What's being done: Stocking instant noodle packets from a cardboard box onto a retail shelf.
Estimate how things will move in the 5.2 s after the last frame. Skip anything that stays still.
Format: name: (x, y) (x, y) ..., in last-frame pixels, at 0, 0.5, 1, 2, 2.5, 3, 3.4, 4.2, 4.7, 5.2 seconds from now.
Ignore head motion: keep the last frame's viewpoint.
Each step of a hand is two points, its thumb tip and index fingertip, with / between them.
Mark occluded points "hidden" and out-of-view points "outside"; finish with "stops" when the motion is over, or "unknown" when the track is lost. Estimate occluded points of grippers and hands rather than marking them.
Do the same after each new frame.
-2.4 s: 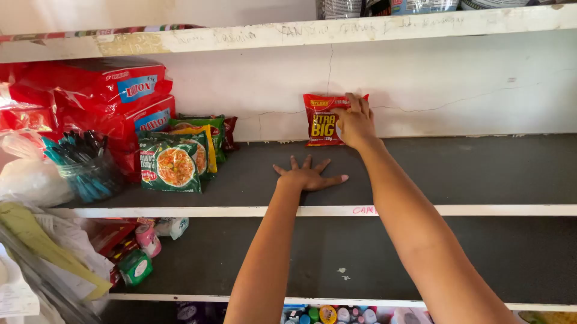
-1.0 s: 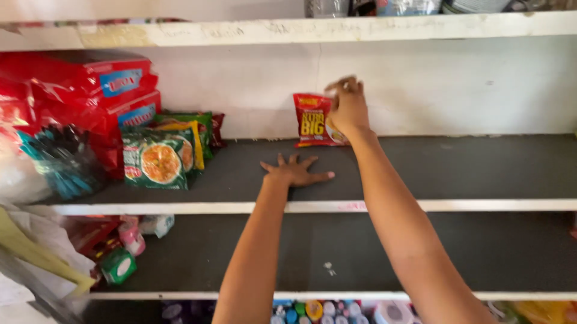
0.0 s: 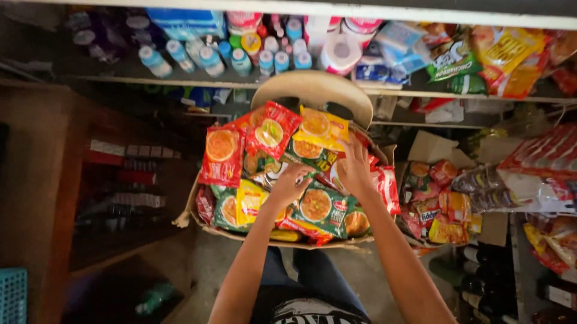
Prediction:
yellow noodle packet: (322, 128) (313, 140) (339, 70) outside outside hidden hidden hidden hidden hidden
red noodle packet with yellow soup picture: (271, 131) (271, 131) (271, 131) (271, 131) (271, 131) (271, 131) (263, 105) (282, 125) outside outside
left hand: (310, 180)/(313, 170) (277, 140)/(299, 141) (311, 73)/(315, 42) outside outside (270, 120)/(274, 108) (271, 129)/(242, 114) (259, 106)/(255, 105) outside outside
right hand: (339, 163)/(338, 140) (333, 162)/(332, 158) (356, 88)/(363, 60) outside outside (366, 114)/(360, 109) (316, 159)/(308, 155) (313, 106)/(313, 91) outside outside

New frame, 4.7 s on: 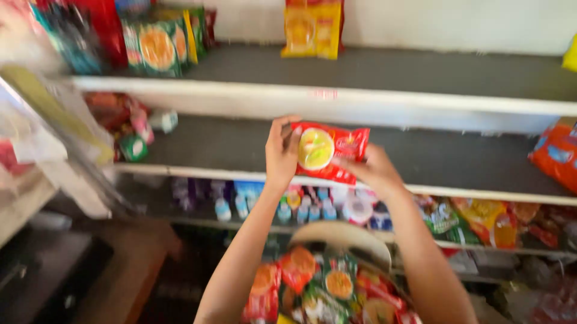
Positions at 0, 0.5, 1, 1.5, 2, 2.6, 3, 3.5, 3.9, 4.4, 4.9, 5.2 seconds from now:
red noodle packet with yellow soup picture: (328, 151) (328, 62) (313, 69) (304, 48) (304, 48) (304, 48) (304, 48) (304, 48) hidden hidden hidden hidden
red Pancit Canton packet: (262, 290) (262, 290) (262, 290) (262, 290) (258, 264) (303, 254) (300, 190) (360, 38) (324, 63) (320, 53) hidden hidden
left hand: (300, 131)/(299, 119) (332, 111)/(318, 97) (331, 108)/(316, 92) (302, 110)/(308, 95) (274, 288)/(248, 265) (303, 264)/(274, 244) (291, 195)/(281, 190) (325, 92)/(311, 64) (331, 105)/(314, 82) (316, 92)/(312, 79) (277, 226)/(272, 206) (280, 282)/(278, 259)
right hand: (337, 161)/(337, 147) (331, 67)/(341, 55) (320, 72)/(316, 63) (345, 127)/(333, 122) (305, 262)/(299, 260) (310, 240)/(314, 229) (343, 199)/(333, 193) (364, 55)/(378, 43) (334, 69)/(346, 58) (326, 81)/(315, 73) (349, 184)/(339, 177) (312, 246)/(302, 240)

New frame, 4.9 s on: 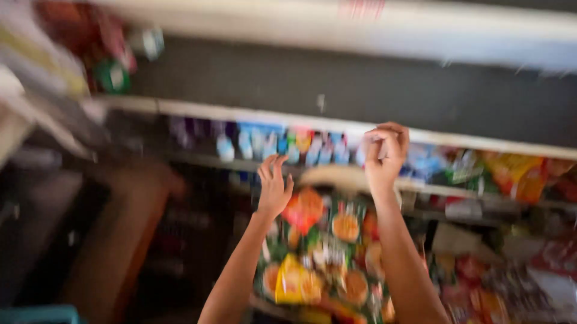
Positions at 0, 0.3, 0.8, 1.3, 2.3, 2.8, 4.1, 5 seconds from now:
orange Pancit Canton packet: (304, 210) (304, 210) (282, 174) (322, 188) outside outside hidden hidden
green Mang Juan chicharron bag: (325, 255) (325, 255) (325, 255) (325, 255) hidden hidden (320, 217) (293, 225)
green Pancit Canton packet: (346, 221) (346, 221) (346, 221) (346, 221) (346, 221) (346, 221) (346, 221) (341, 193)
left hand: (289, 177)/(284, 156) (287, 227)/(285, 206) (279, 181)/(276, 178) (319, 227)/(315, 220) outside (329, 2)/outside (308, 222)/(292, 201) (338, 201)/(331, 187)
right hand: (380, 143)/(371, 134) (324, 199)/(314, 192) (320, 209)/(310, 203) (326, 197)/(327, 186) outside outside (345, 235)/(340, 225) (351, 241)/(342, 227)

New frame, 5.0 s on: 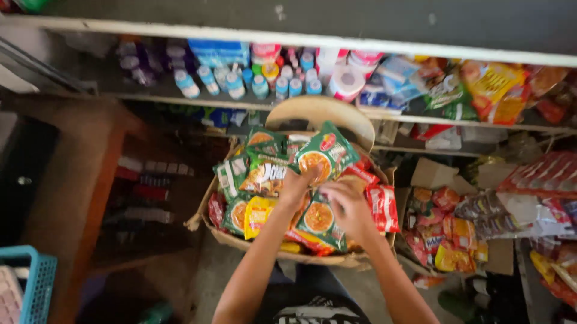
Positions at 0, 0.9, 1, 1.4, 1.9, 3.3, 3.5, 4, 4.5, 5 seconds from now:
green Pancit Canton packet: (323, 157) outside outside outside hidden hidden hidden outside outside hidden
green Pancit Canton packet: hidden hidden hidden hidden hidden (296, 149) (292, 104) outside outside outside
left hand: (317, 164)/(311, 150) outside outside outside (255, 141)/(236, 110) (295, 139)/(293, 124) (283, 101)/(260, 64) outside outside outside
right hand: (330, 201)/(321, 189) outside outside outside (269, 97)/(256, 85) (299, 156)/(311, 111) (293, 118)/(308, 95) outside outside outside

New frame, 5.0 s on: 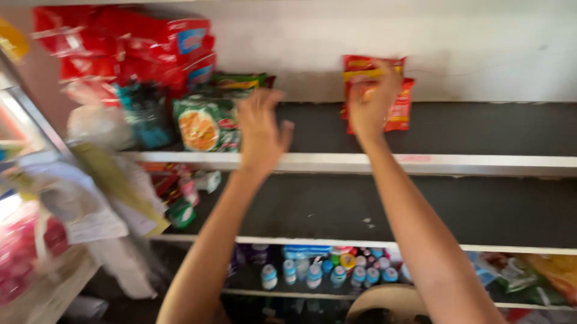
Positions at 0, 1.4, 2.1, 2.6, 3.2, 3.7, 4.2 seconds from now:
red Xtra Big noodle packet: (371, 63) (301, 58) hidden hidden hidden hidden hidden
yellow noodle packet: (360, 76) (301, 69) hidden hidden hidden hidden hidden
orange Pancit Canton packet: (388, 105) (303, 98) hidden hidden hidden hidden hidden
green Mang Juan chicharron bag: (403, 322) (403, 322) (403, 322) (394, 290) (403, 271) (413, 283) (413, 283)
yellow noodle packet: outside outside outside outside (362, 288) (359, 272) (335, 225)
left hand: (288, 125)/(277, 92) (316, 117)/(310, 118) (337, 293)/(343, 281) outside/(347, 323) (360, 303)/(339, 287) (358, 291)/(345, 281) (316, 232)/(310, 220)
right hand: (358, 82)/(376, 61) (326, 58)/(316, 68) (369, 255)/(363, 244) (384, 319)/(373, 299) (387, 298)/(381, 284) (376, 287)/(383, 270) (345, 241)/(346, 224)

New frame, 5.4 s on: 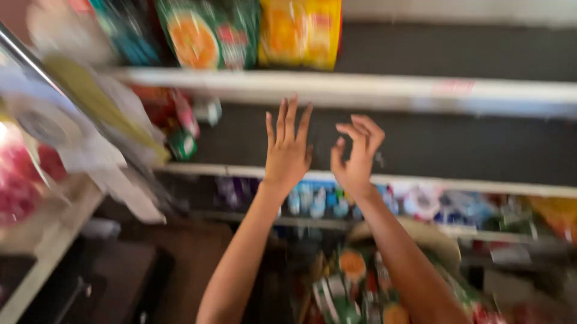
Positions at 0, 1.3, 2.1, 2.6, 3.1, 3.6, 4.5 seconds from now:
green Pancit Canton packet: hidden (379, 281) (378, 259) (409, 138) (287, 49) (267, 58) hidden
green noodle packet with white label: (333, 298) (333, 298) (333, 298) (333, 298) hidden hidden (337, 262)
left hand: (311, 147)/(308, 106) (362, 268)/(351, 261) (338, 251)/(335, 238) (320, 156)/(309, 134) (286, 113)/(258, 77) (265, 118)/(259, 85) (345, 280)/(315, 255)
right hand: (344, 141)/(342, 126) (392, 281)/(387, 269) (395, 248)/(378, 236) (375, 129)/(384, 114) (292, 55)/(311, 37) (288, 69)/(286, 52) (385, 281)/(379, 278)

